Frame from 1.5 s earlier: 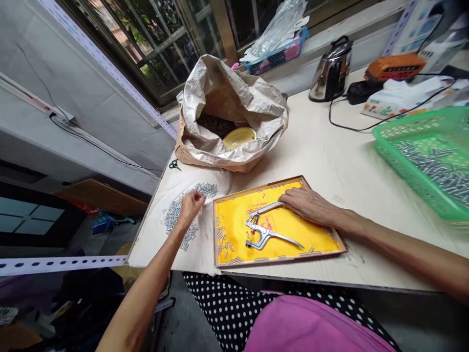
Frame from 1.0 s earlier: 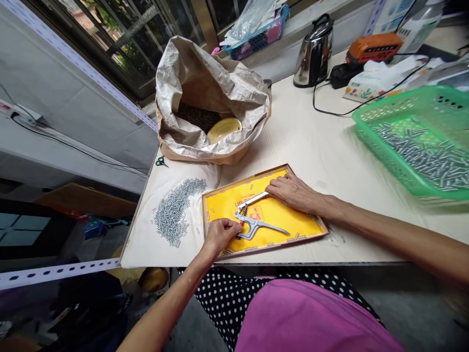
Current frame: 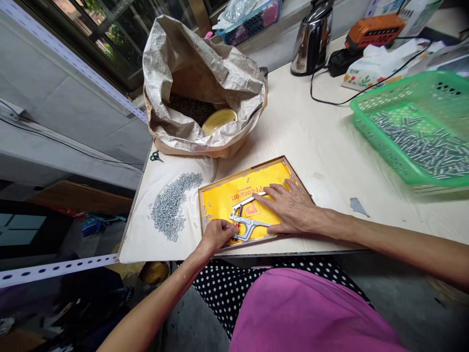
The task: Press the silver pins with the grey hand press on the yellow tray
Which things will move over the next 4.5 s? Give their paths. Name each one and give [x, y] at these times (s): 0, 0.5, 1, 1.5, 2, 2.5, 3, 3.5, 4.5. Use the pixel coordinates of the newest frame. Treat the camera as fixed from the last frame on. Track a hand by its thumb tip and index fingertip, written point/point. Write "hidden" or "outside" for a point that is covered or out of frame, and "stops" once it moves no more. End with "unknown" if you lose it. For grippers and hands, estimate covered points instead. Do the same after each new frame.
grey metal hand press: [248, 221] [254, 221] [255, 205] [243, 210] [246, 203] [253, 217] [251, 215] stops
small silver pin: hidden hidden hidden hidden hidden hidden [199, 193] [223, 219] [237, 226]
left hand: [238, 229]/[235, 235] [256, 227]/[253, 203] [256, 209]/[253, 206] [267, 220]/[266, 222] [261, 218]/[262, 213] [182, 193]/[183, 195] [200, 196]/[198, 198] [227, 220]/[226, 221] [240, 225]/[236, 229]
right hand: [266, 229]/[254, 197] [264, 223]/[251, 198] [261, 203]/[260, 205] [260, 187]/[261, 189] [265, 183]/[269, 187] [264, 185]/[268, 188] [265, 185]/[269, 188] [260, 181]/[262, 184] [257, 178]/[256, 181]

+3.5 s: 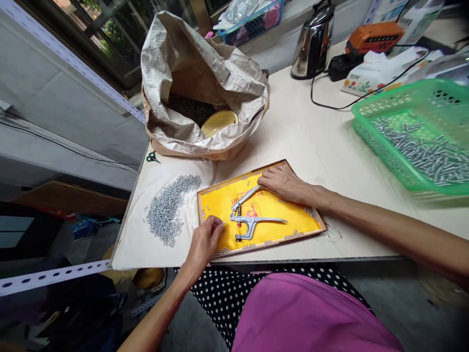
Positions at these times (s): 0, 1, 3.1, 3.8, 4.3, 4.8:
grey metal hand press: [251, 218] [249, 219] [251, 228] [253, 209] [237, 215] [239, 220]
small silver pin: [223, 224] [238, 231] [239, 240] hidden hidden hidden
left hand: [227, 225]/[226, 226] [241, 230]/[236, 234] [241, 241]/[235, 251] [255, 210]/[251, 209] [267, 227]/[268, 219] [219, 215]/[224, 211]
right hand: [262, 185]/[263, 187] [259, 182]/[258, 185] [270, 230]/[261, 204] [257, 207]/[259, 207] [258, 197]/[256, 192] [262, 191]/[261, 195]

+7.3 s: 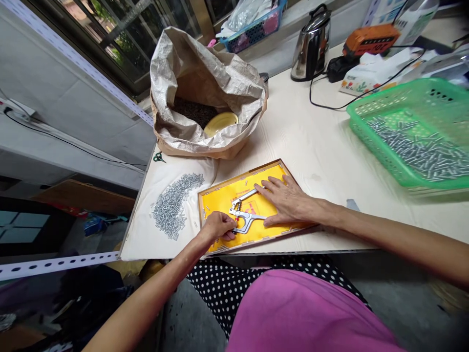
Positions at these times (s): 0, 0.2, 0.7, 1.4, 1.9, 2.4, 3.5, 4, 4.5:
grey metal hand press: [248, 215] [248, 215] [248, 216] [255, 213] [243, 203] [238, 217] [251, 216] [250, 215] [247, 213]
small silver pin: hidden hidden hidden hidden hidden hidden [189, 218] [194, 223] [237, 222]
left hand: [237, 225]/[235, 228] [242, 224]/[235, 228] [241, 226]/[235, 232] [255, 218]/[254, 207] [254, 216]/[256, 208] [265, 228]/[268, 229] [185, 218]/[188, 221] [191, 223]/[191, 227] [238, 221]/[238, 225]
right hand: [262, 223]/[255, 186] [266, 223]/[254, 190] [265, 219]/[253, 196] [261, 214]/[259, 203] [259, 218]/[256, 196] [255, 188]/[258, 192] [264, 185]/[269, 188] [258, 220]/[261, 216] [260, 214]/[258, 219]

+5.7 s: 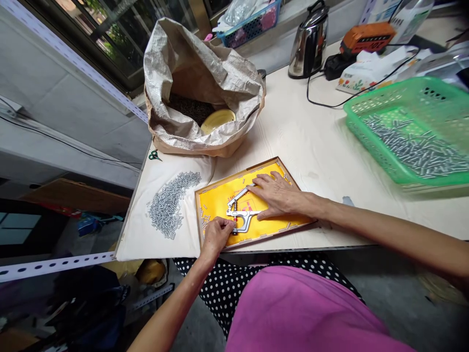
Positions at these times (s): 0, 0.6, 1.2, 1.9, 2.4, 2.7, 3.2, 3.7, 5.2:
grey metal hand press: [245, 212] [250, 213] [254, 207] [240, 209] [239, 212] [240, 213] [248, 194] [246, 207] [245, 212]
small silver pin: hidden hidden hidden hidden hidden hidden [203, 215] [222, 219] [235, 226]
left hand: [233, 221]/[233, 230] [253, 219]/[251, 197] [258, 209]/[258, 206] [261, 223]/[264, 223] [176, 216]/[181, 218] [176, 216]/[181, 219] [202, 219]/[207, 218] [220, 219]/[222, 221] [237, 225]/[229, 236]
right hand: [257, 218]/[248, 189] [257, 215]/[248, 193] [258, 209]/[260, 204] [260, 186]/[260, 188] [252, 216]/[253, 212] [252, 215]/[254, 217] [263, 197]/[264, 200] [261, 209]/[263, 214] [257, 214]/[247, 187]

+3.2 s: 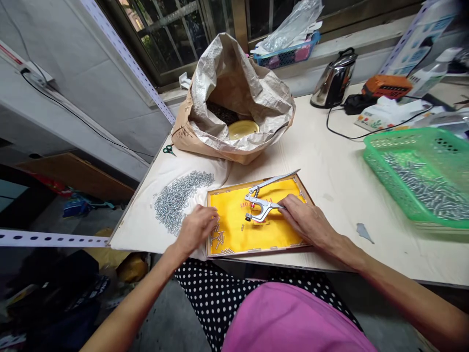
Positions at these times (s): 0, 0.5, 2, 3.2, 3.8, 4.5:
grey metal hand press: [266, 202] [261, 215] [257, 220] [270, 212] [268, 213] [250, 217]
small silver pin: [217, 214] [236, 222] [246, 232] hidden hidden hidden
left hand: [216, 218]/[220, 219] [234, 222]/[234, 224] [249, 231]/[238, 241] [273, 217]/[271, 211] [271, 213]/[268, 215] [282, 236]/[280, 233]
right hand: [281, 208]/[281, 211] [278, 219]/[278, 225] [269, 225]/[262, 196] [274, 216]/[275, 209] [270, 212]/[271, 214] [272, 193]/[271, 195]

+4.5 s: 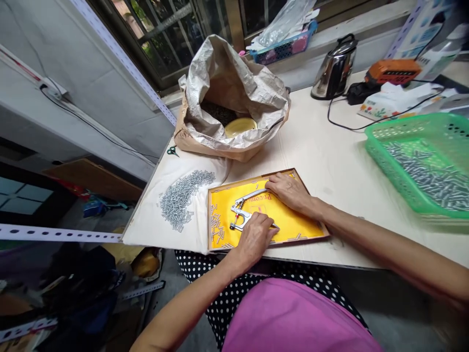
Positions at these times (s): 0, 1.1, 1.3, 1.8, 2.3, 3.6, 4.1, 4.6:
grey metal hand press: [247, 213] [250, 212] [258, 213] [256, 213] [257, 213] [256, 215] [264, 212] [266, 208]
small silver pin: hidden hidden hidden [226, 210] [245, 220] [244, 224] hidden hidden
left hand: [278, 231]/[277, 228] [186, 206]/[190, 209] [186, 206]/[189, 209] [225, 211]/[225, 211] [248, 219]/[244, 221] [248, 225]/[243, 229] [269, 219]/[269, 197] [269, 211]/[265, 211]
right hand: [268, 189]/[268, 191] [263, 218]/[266, 224] [271, 216]/[275, 223] [273, 219]/[269, 223] [270, 220]/[265, 219] [267, 219]/[265, 197] [275, 224]/[272, 197] [271, 209]/[272, 208]

